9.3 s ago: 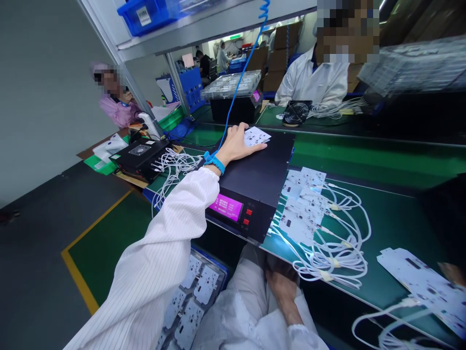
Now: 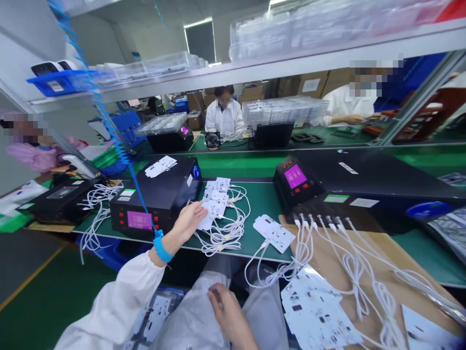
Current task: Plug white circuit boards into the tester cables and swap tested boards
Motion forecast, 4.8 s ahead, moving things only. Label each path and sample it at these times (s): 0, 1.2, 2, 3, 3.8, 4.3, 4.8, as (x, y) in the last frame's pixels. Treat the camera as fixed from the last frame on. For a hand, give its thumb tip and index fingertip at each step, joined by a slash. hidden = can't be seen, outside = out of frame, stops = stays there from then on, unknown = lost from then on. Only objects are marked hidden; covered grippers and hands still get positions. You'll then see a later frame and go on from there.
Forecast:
stack of white circuit boards: (209, 215) (231, 185) (251, 183) (220, 192) (244, 180) (255, 183) (255, 179)
left hand: (202, 202)/(202, 203) (225, 205)/(228, 212) (214, 185)/(218, 188) (217, 199)/(216, 211) (236, 195)/(233, 198) (251, 201)/(249, 206) (250, 197)/(251, 200)
right hand: (209, 292)/(206, 297) (235, 185)/(238, 183) (257, 181)/(271, 162) (220, 199)/(214, 196) (250, 176)/(250, 177) (268, 180)/(268, 181) (266, 175)/(267, 178)

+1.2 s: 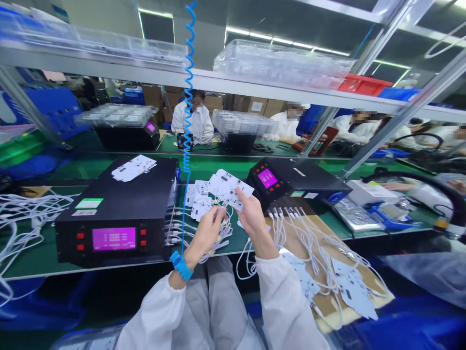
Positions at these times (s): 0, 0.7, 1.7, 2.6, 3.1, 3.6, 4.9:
stack of white circuit boards: (230, 188) (241, 185) (217, 195) (237, 183) (244, 185) (240, 182) (229, 192)
left hand: (226, 208)/(227, 215) (200, 189)/(203, 192) (215, 202)/(215, 215) (232, 197)/(229, 201) (243, 202)/(242, 206) (239, 198)/(238, 201) (191, 179)/(192, 181)
right hand: (237, 188)/(235, 186) (248, 184)/(258, 167) (218, 203)/(211, 200) (246, 179)/(241, 180) (256, 183)/(253, 183) (250, 178)/(250, 181) (232, 190)/(230, 187)

